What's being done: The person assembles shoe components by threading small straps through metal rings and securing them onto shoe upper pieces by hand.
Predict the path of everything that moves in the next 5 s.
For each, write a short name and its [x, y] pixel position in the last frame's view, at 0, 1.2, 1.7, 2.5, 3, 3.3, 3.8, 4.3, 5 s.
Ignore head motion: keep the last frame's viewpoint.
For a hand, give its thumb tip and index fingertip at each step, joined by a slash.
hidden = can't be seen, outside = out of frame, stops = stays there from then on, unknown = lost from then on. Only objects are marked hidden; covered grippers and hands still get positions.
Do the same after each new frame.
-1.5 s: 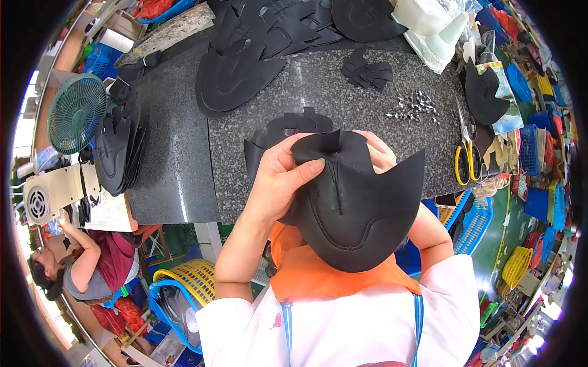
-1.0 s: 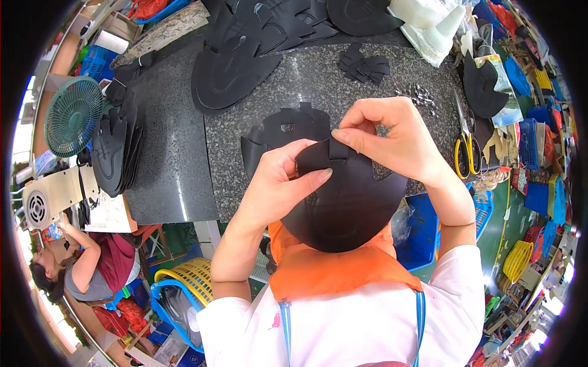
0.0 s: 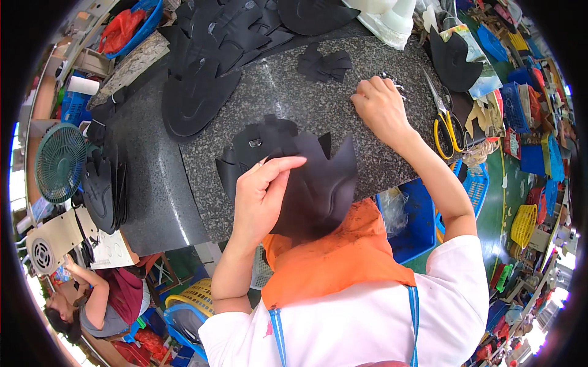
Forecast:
black shoe upper: [312, 188] [273, 189] [265, 210] [260, 196] [229, 155] stops
black shoe upper: [196, 101] [196, 101] [196, 101] [196, 101] [202, 98] [176, 105] [279, 212] [282, 199] [307, 211]
small black strap: hidden hidden [297, 166] [275, 146] [271, 125] [271, 125] hidden hidden hidden
small black strap: hidden hidden hidden hidden [336, 58] [333, 57] [309, 80] [264, 129] [279, 145]
small metal buckle: hidden [310, 175] [301, 182] [274, 161] [267, 142] stops
left hand: [286, 176]/[289, 149] [307, 194]/[283, 162] [297, 181]/[281, 151] [271, 166]/[273, 149] [203, 85]/[182, 76] [163, 97]/[150, 96] [284, 179]/[281, 150] [283, 172]/[267, 128] [289, 182]/[280, 142]
right hand: [356, 106]/[357, 101] [312, 181]/[312, 179] [312, 178]/[320, 158] [283, 160]/[289, 152] [336, 63]/[337, 53] [333, 61]/[333, 50] [294, 160]/[294, 150] [311, 126]/[307, 107] [307, 158]/[297, 139]

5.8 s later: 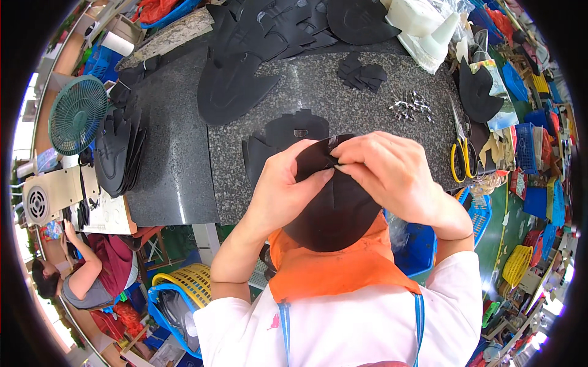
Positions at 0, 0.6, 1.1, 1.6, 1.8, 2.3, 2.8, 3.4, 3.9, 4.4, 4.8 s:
black shoe upper: [331, 200] [348, 200] [362, 196] [351, 183] [345, 167] [337, 183] [338, 182] [337, 166] [343, 179] [331, 184] [326, 194]
small black strap: [333, 147] [337, 157] [339, 163] [298, 144] [303, 149] [314, 161] [309, 147] hidden hidden [323, 160] [315, 156]
small metal buckle: hidden hidden hidden hidden [395, 125] [332, 181] [329, 183] [327, 183] [327, 190] [324, 176] [325, 176]
left hand: [328, 175]/[332, 152] [336, 192]/[343, 163] [344, 192]/[349, 167] [311, 169]/[294, 120] [319, 172]/[325, 151] [330, 195]/[330, 184] [324, 185]/[331, 159] [326, 186]/[319, 150] [321, 190]/[324, 168] [326, 177]/[317, 156] [324, 175]/[330, 159]
right hand: [347, 171]/[351, 158] [351, 143]/[352, 139] [340, 145]/[344, 154] [430, 125]/[434, 121] [401, 139]/[399, 136] [336, 183]/[339, 183] [333, 188]/[337, 180] [329, 186]/[334, 182] [333, 192]/[333, 157] [336, 175]/[344, 168] [330, 167]/[331, 159]

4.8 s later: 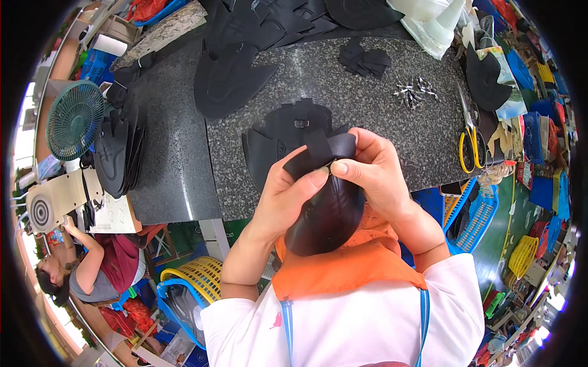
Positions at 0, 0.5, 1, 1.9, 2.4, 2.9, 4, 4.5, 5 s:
black shoe upper: [326, 197] [315, 193] [286, 128] stops
black shoe upper: [230, 83] [230, 83] [239, 83] [326, 185] [345, 190] [353, 196] [349, 197] [355, 198] [336, 173]
small black strap: [318, 147] [313, 144] [303, 111] hidden hidden hidden hidden hidden hidden
small black strap: hidden hidden hidden hidden [314, 125] [318, 128] [339, 147] [340, 149] [319, 130]
small metal buckle: [329, 167] [316, 159] [298, 127] stops
left hand: [326, 169]/[333, 152] [315, 160]/[313, 149] [240, 65]/[217, 49] [318, 154]/[317, 131] [320, 158]/[306, 115] unknown
right hand: [333, 161]/[334, 152] [320, 159]/[324, 151] [360, 46]/[359, 35] [328, 135]/[332, 124] [338, 146]/[330, 131] [343, 165]/[336, 142] [342, 132]/[343, 127] [332, 135]/[344, 149] [443, 105]/[446, 100]

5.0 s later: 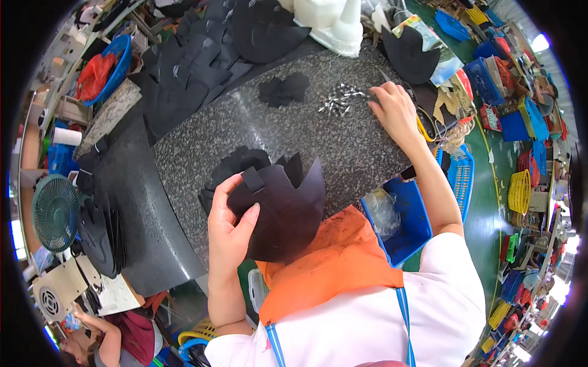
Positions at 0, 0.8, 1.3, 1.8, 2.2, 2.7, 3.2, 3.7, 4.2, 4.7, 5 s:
black shoe upper: [280, 211] [295, 228] [295, 240] [266, 214] [264, 211] [280, 228] [280, 230] [271, 233] [263, 215] [253, 203] [97, 226]
stack of black shoe uppers: hidden hidden hidden hidden hidden hidden hidden hidden [222, 219] [238, 214] [103, 234]
small black strap: [253, 180] hidden hidden hidden hidden [261, 197] [259, 187] [254, 191] [254, 168] hidden hidden
small metal buckle: hidden hidden hidden [257, 220] [260, 218] [259, 219] [256, 210] [250, 209] [251, 188] [237, 177] [146, 198]
left hand: [259, 209]/[242, 172] [273, 208]/[269, 199] [279, 222]/[275, 205] [279, 220]/[245, 188] [276, 221]/[244, 192] [267, 219]/[239, 189] [270, 209]/[269, 193] [263, 208]/[265, 191] [189, 228]/[178, 210] [244, 230]/[234, 215] [93, 259]/[81, 247]
right hand: [369, 104]/[370, 97] [286, 206]/[278, 199] [281, 220]/[287, 219] [280, 217]/[275, 209] [280, 217]/[278, 209] [279, 205]/[284, 173] [275, 197]/[279, 190] [269, 200]/[272, 193] [265, 182]/[265, 177] [275, 187]/[273, 152] [279, 191]/[269, 162]

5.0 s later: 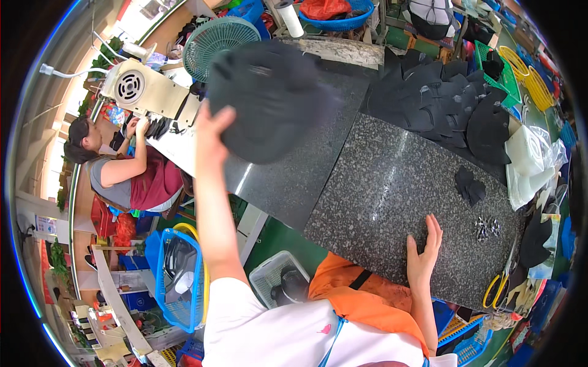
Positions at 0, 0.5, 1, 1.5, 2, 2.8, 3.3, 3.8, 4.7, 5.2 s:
black shoe upper: [268, 101] [254, 102] [288, 118] stops
black shoe upper: [488, 131] [488, 131] [488, 131] [479, 130] [416, 208] [407, 252] [413, 256] [425, 264] [422, 265] [421, 270]
stack of black shoe uppers: [266, 112] [252, 113] [277, 120] stops
small black strap: hidden hidden hidden hidden [472, 171] [437, 227] [435, 220] [433, 213] [439, 228] [433, 232]
small metal buckle: [343, 140] [248, 77] [308, 99] [306, 98] stops
left hand: [237, 115]/[232, 95] [235, 111]/[219, 97] [307, 135]/[307, 112] [400, 105]/[395, 72] [419, 172]/[422, 162] [407, 232]/[416, 213] [419, 234]/[426, 215] [429, 237]/[434, 214] [426, 249]/[433, 231] [424, 252]/[429, 236]
right hand: [412, 239]/[429, 217] [404, 241]/[412, 225] [401, 246]/[410, 229] [491, 141]/[506, 135] [463, 171]/[468, 162] [433, 232]/[432, 223] [429, 226]/[437, 223] [429, 239]/[434, 230] [446, 226]/[447, 222] [438, 225]/[435, 227]

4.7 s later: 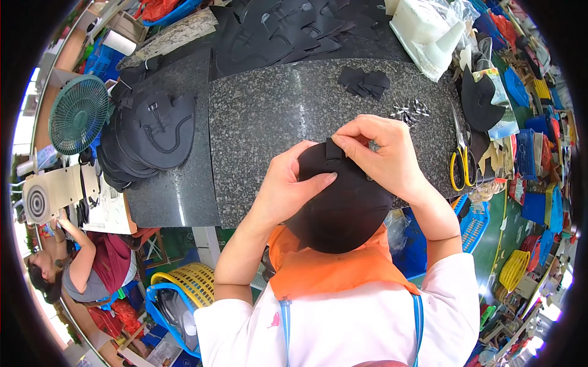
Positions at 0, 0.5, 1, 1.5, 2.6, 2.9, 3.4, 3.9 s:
black shoe upper: [336, 200] [344, 203] [342, 184] [339, 192] [337, 176] [337, 178] [339, 195] [333, 197]
small black strap: [334, 149] [333, 155] hidden hidden hidden hidden [327, 162] [330, 158]
left hand: [335, 179]/[333, 155] [338, 181]/[336, 161] [323, 162]/[325, 134] [337, 176]/[337, 170] [339, 183]/[336, 147] [339, 186]/[337, 145] [334, 175]/[327, 149] [332, 169]/[334, 159]
right hand: [342, 142]/[341, 138] [336, 145]/[338, 147] [410, 129]/[410, 123] [349, 170]/[350, 157] [344, 179]/[346, 171] [343, 176]/[346, 169] [342, 177]/[355, 147] [342, 168]/[353, 165]

